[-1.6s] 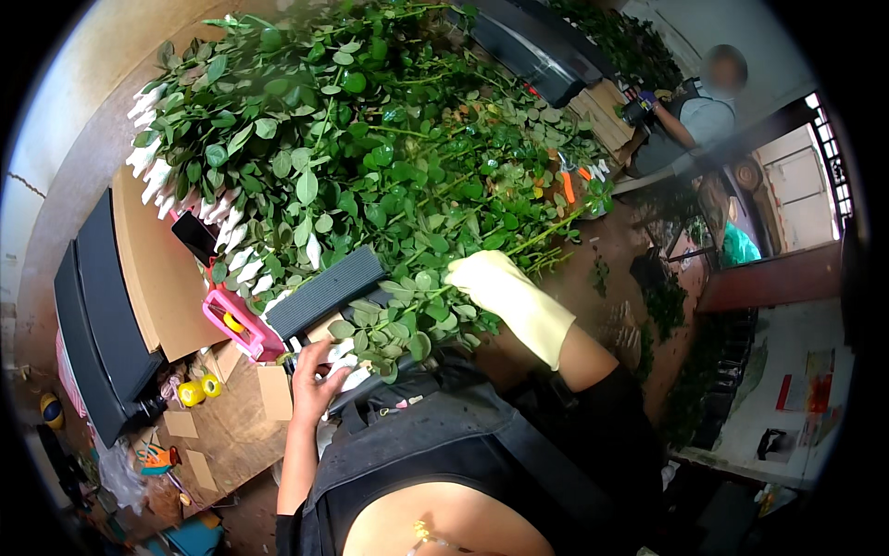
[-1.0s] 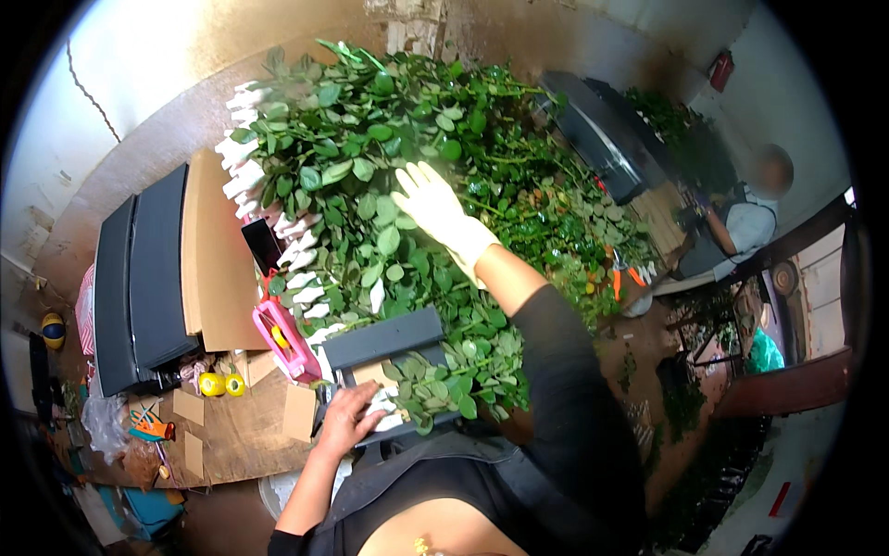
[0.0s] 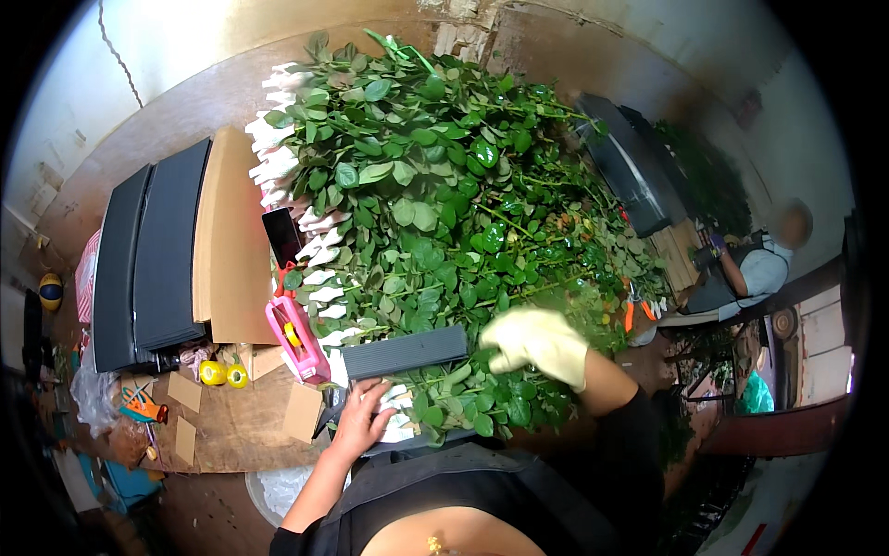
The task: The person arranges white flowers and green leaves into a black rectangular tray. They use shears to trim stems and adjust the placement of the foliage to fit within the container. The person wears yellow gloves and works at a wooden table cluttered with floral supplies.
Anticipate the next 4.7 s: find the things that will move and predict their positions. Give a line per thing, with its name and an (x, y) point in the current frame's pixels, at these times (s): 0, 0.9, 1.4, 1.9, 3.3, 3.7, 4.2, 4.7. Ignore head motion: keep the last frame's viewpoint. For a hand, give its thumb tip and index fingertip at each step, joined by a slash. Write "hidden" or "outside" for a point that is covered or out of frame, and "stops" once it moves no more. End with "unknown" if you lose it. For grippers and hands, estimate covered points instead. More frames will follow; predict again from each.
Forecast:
pale rose with leafy stem: hidden (468, 276) (474, 367) (461, 369) (458, 363) (453, 368) (452, 369) (443, 386)
bunch of white mesh bud sleeves: hidden hidden hidden (395, 369) (374, 383) (379, 399) (347, 413) (376, 425)
left hand: (394, 413)/(388, 385) (387, 409)/(379, 381) (385, 403)/(371, 388) (397, 401)/(384, 378) (363, 385)/(369, 393) (383, 400)/(372, 405) (327, 399)/(334, 411) (375, 415)/(371, 420)
right hand: (492, 345)/(495, 338) (489, 275)/(478, 270) (524, 367)/(516, 340) (416, 381)/(430, 370) (419, 376)/(432, 365) (422, 393)/(425, 368) (420, 392)/(425, 367) (431, 412)/(426, 402)

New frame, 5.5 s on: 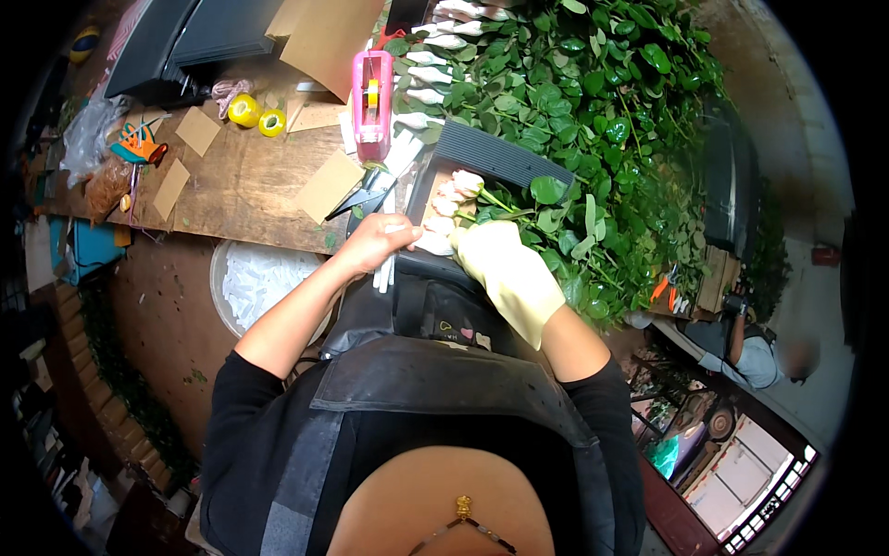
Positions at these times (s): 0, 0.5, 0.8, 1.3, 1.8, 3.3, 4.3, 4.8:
bunch of white mesh bud sleeves: (385, 268) (386, 249) stops
left hand: (415, 228)/(409, 239) (375, 248)/(374, 225) (419, 239)/(444, 180) (438, 251)/(436, 178) (436, 254)/(435, 192) (441, 229)/(439, 210) (445, 209)/(439, 192) (446, 211)/(438, 191)
right hand: (465, 249)/(466, 247) (465, 252)/(465, 255) (470, 255)/(469, 256) (460, 254)/(461, 248) (449, 247)/(463, 239) (475, 228)/(487, 207) (465, 212)/(463, 208) (477, 214)/(475, 187)

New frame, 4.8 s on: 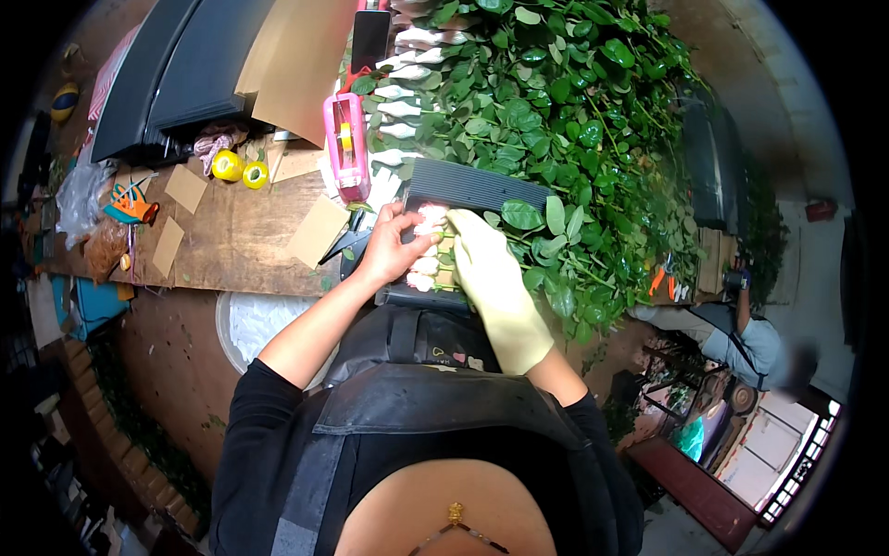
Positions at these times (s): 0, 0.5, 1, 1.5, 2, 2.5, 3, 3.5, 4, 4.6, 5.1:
small brown cardboard rectangle: (317, 231) (317, 231) (329, 219) (330, 225) (419, 252) (441, 251) (445, 260) (447, 249) (444, 217) hidden hidden
left hand: (433, 241)/(422, 222) (431, 239)/(421, 220) (341, 241)/(313, 213) (337, 237)/(317, 213) (398, 244)/(392, 226) (427, 264)/(440, 225) (426, 285)/(445, 223) (437, 238)/(448, 214) (428, 277)/(449, 259) (439, 271)/(445, 256) (363, 261)/(343, 231)
right hand: (461, 242)/(455, 215) (452, 238)/(452, 212) (451, 232)/(452, 210) (467, 251)/(469, 219) (450, 262)/(449, 256) (465, 256)/(465, 260) (491, 330)/(498, 342) (461, 268)/(466, 237) (466, 241)/(473, 225) (457, 240)/(465, 246) (468, 270)/(457, 238)

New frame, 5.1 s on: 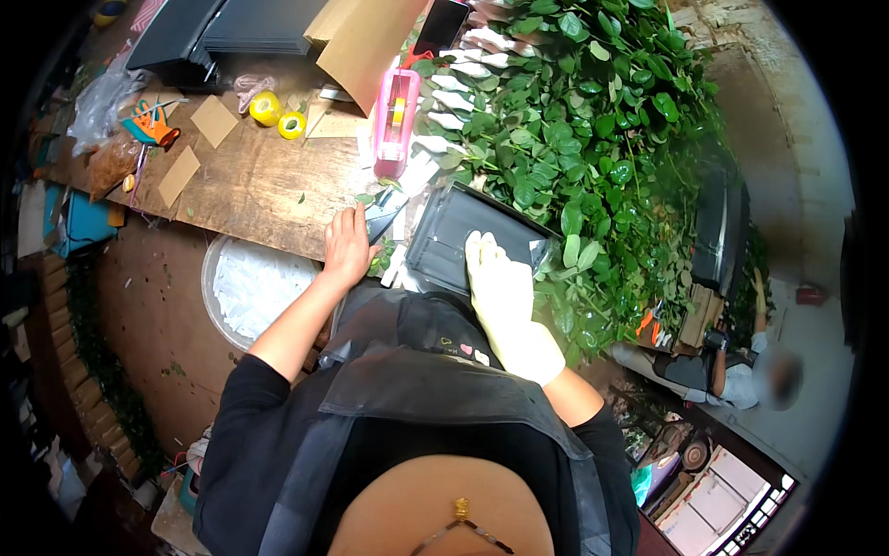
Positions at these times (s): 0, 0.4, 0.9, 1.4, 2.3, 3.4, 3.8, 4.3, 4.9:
black corrugated bouquet wrapper: (476, 245) (476, 245) (476, 244) (471, 242) (474, 242) (514, 256) (479, 246) (479, 246) (472, 247)
black and silver stapler: (381, 214) (398, 220) (410, 233) (381, 267) hidden (534, 260) (606, 341) (588, 313) (550, 315)
left hand: (375, 238)/(364, 203) (376, 246)/(393, 214) (368, 253)/(388, 221) (377, 246)/(379, 235) (409, 181)/(409, 174) (463, 283)/(455, 213) (458, 283)/(513, 227) (465, 284)/(516, 223) (465, 280)/(499, 237)
right hand: (483, 268)/(480, 236) (484, 272)/(480, 237) (483, 269)/(480, 235) (491, 268)/(486, 234) (488, 269)/(484, 234) (455, 305)/(496, 234) (500, 328)/(510, 302) (524, 312)/(537, 290) (508, 331)/(529, 307)

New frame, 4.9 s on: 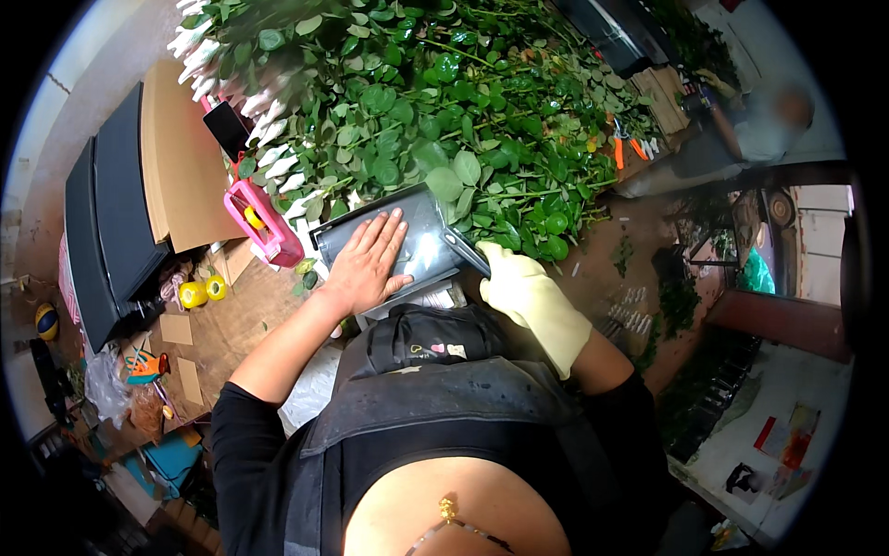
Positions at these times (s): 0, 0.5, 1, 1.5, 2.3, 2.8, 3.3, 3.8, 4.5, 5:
black and silver stapler: (469, 254) (489, 234) (310, 281) (309, 288) stops
left hand: (409, 278)/(402, 223) (409, 283)/(396, 228) (318, 299)/(291, 271) (282, 243)/(270, 247) (346, 246)/(344, 261) (303, 260)/(295, 270) (298, 296)/(312, 299) (295, 259)/(299, 268) (431, 172)/(430, 146) (389, 208)/(401, 176)
right hand: (484, 282)/(488, 245) (485, 257)/(494, 232) (450, 228)/(434, 202) (425, 276)/(414, 269) (430, 277)/(418, 262) (407, 284)/(396, 274) (284, 287)/(284, 306) (314, 334)/(326, 333) (481, 267)/(462, 286) (478, 262)/(480, 271)

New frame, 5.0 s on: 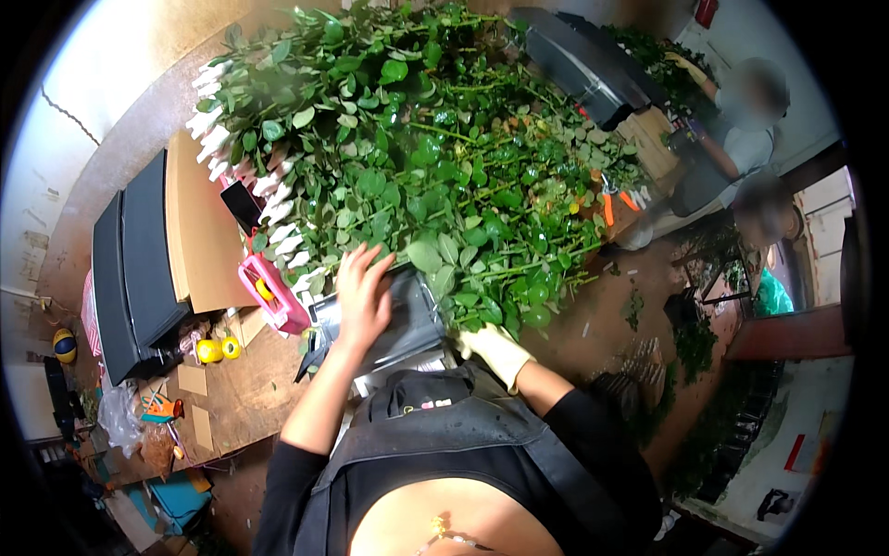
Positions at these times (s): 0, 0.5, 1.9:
black corrugated bouquet wrapper: (381, 320) (371, 321) (635, 439)
left hand: (381, 286)/(388, 258) (352, 373)/(369, 384) (631, 486)/(672, 421)
right hand: (468, 332)/(472, 341) (334, 378)/(326, 365) (625, 399)/(602, 386)

